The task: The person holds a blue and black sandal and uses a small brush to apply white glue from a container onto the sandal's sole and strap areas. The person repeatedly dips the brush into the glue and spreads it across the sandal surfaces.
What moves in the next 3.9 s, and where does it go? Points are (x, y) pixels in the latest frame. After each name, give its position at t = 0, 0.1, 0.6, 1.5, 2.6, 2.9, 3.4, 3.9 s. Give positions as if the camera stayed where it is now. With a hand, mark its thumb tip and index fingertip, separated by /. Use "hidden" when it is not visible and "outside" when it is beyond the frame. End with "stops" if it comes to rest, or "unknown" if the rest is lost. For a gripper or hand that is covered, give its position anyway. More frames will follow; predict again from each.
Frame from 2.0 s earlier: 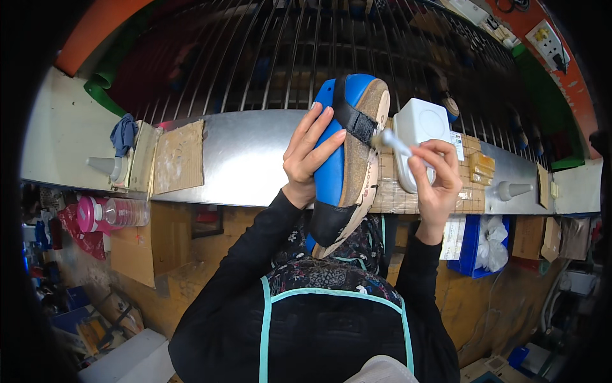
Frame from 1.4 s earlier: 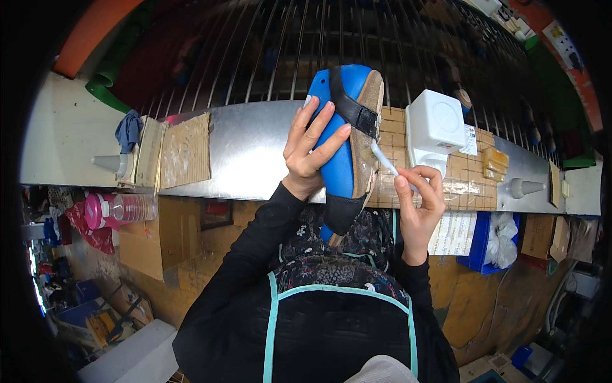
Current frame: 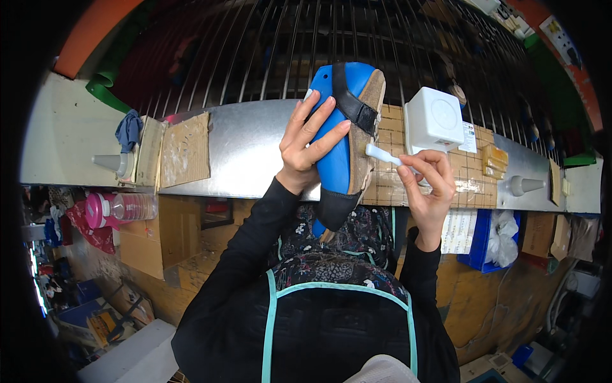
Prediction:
blue and black sandal: (346, 148) (346, 145) (340, 134) (331, 129) (334, 121) (338, 114) stops
small white glue brush: (386, 157) (386, 159) (384, 168) (375, 176) (377, 167) stops
left hand: (349, 142)/(352, 125) (348, 139)/(351, 122) (345, 122)/(345, 103) (340, 120)/(316, 93) (333, 108)/(321, 81) (334, 103)/(322, 75) unknown
right hand: (398, 168)/(402, 157) (396, 170)/(401, 159) (391, 178)/(397, 166) (385, 190)/(385, 182) (384, 179)/(389, 168) (387, 182)/(392, 170) (389, 183)/(393, 173) (387, 179)/(392, 168)

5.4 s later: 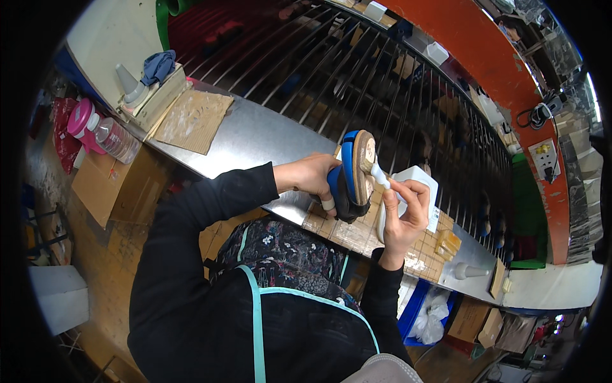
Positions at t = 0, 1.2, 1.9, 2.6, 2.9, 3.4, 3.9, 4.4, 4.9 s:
blue and black sandal: (355, 175) (337, 220) (318, 202) (290, 171) (309, 185) (353, 207) (343, 205) (345, 206) (348, 206)
small white glue brush: (382, 178) (368, 214) (395, 242) (402, 242) (396, 245) (374, 214) (374, 189) (376, 196) (381, 204)
left hand: (328, 212)/(342, 190) (315, 254)/(335, 238) (303, 238)/(332, 211) (300, 150)/(335, 168) (293, 144)/(325, 170) (347, 191)/(353, 188) (340, 200)/(341, 187) (344, 191)/(349, 186) (354, 184)/(355, 190)
right hand: (384, 189)/(390, 180) (368, 219)/(375, 211) (396, 251)/(398, 247) (409, 249)/(409, 252) (401, 252)/(396, 253) (381, 226)/(390, 220) (379, 205)/(388, 199) (383, 207)/(390, 199) (387, 215)/(397, 207)

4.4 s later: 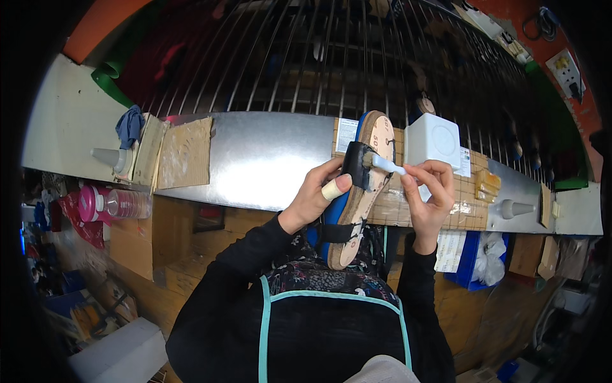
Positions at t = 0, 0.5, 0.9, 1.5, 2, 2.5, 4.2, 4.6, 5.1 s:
blue and black sandal: (358, 190) (361, 189) (363, 194) (349, 189) (347, 185) (347, 183) (350, 172) (327, 162) (325, 161)
small white glue brush: (389, 167) (397, 175) (405, 160) (378, 176) (380, 171) (379, 182) (394, 165) (364, 208) (361, 200)
left hand: (349, 178)/(358, 163) (356, 167)/(367, 165) (348, 158)/(368, 163) (337, 156)/(351, 168) (338, 156)/(346, 167) (341, 150)/(352, 158) (342, 132)/(356, 144) (314, 123)/(328, 139) (312, 127)/(321, 142)
right hand: (400, 177)/(406, 166) (408, 185)/(416, 174) (413, 180)/(420, 170) (387, 193)/(395, 185) (390, 186)/(401, 177) (388, 194)/(396, 184) (399, 187)/(407, 178) (376, 216)/(378, 207) (372, 214)/(378, 205)

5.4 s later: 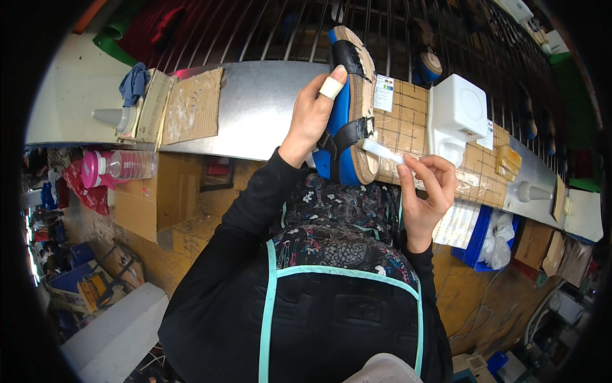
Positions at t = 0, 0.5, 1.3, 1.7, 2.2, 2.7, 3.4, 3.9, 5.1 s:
blue and black sandal: (349, 109) (357, 113) (359, 149) (349, 198) (363, 149) (366, 117) (382, 131) (400, 145) (322, 95)
small white glue brush: (384, 152) (396, 160) (394, 156) (371, 170) (395, 132) (398, 127) (455, 164) (437, 122) (344, 148)
left hand: (338, 69)/(346, 91) (351, 58)/(362, 76) (382, 134)/(403, 126) (373, 168)/(391, 206) (354, 100)/(383, 117) (334, 68)/(376, 77) (348, 95)/(377, 104) (367, 111)/(392, 119) (292, 64)/(335, 69)
right hand: (399, 167)/(407, 157) (406, 171)/(413, 160) (406, 160)/(411, 147) (386, 165)/(382, 149) (415, 149)/(422, 136) (410, 153)/(419, 142) (461, 175)/(463, 174) (448, 145)/(454, 139) (369, 148)/(371, 137)

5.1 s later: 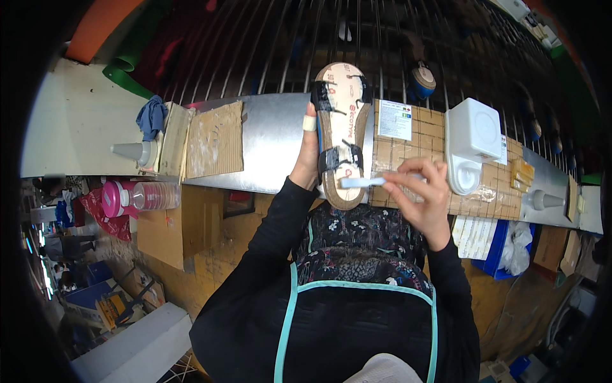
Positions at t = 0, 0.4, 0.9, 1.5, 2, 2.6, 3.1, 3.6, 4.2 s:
blue and black sandal: (340, 132) (335, 124) (301, 111) (266, 53) (257, 55) (251, 51) stops
small white glue brush: (364, 182) (379, 172) (431, 163) (426, 166) (413, 142) (421, 46) (486, 144) (472, 185) (468, 187)
blue and black sandal: (422, 76) (422, 76) (422, 76) (422, 76) (422, 76) (410, 71) (399, 169) (375, 167) (361, 155)
left hand: (309, 101)/(349, 101) (302, 91)/(336, 94) (262, 97)/(318, 85) (254, 53)/(281, 49) (230, 74)/(251, 67) (304, 95)/(314, 92) (358, 184)/(395, 135) (391, 211)/(379, 136) (325, 134)/(311, 103)
right hand: (387, 180)/(388, 170) (398, 175)/(399, 168) (432, 165)/(424, 174) (428, 167)/(419, 179) (415, 144)/(407, 156) (399, 63)/(424, 60) (450, 175)/(466, 156) (478, 195)/(481, 196) (478, 192)/(473, 199)

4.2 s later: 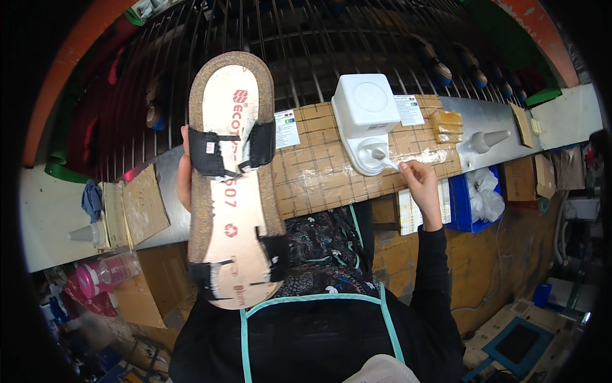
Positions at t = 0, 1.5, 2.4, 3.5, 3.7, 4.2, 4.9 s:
small white glue brush: (389, 162) (334, 112) (331, 136) (340, 129) (335, 138) (334, 164) (327, 187)
blue and black sandal: (234, 182) (269, 181) (263, 184) (265, 189) (266, 188) (264, 188) (256, 179)
left hand: (201, 175)/(186, 151) (289, 170)/(278, 160) (284, 165)/(280, 156) (285, 167)/(281, 154) (285, 169)/(282, 155) (286, 168)/(283, 154) (281, 159)/(264, 147)
right hand: (401, 163)/(400, 172) (346, 131)/(350, 116) (347, 145)/(348, 132) (356, 140)/(358, 124) (355, 144)/(354, 131) (347, 161)/(344, 149) (338, 196)/(335, 185)

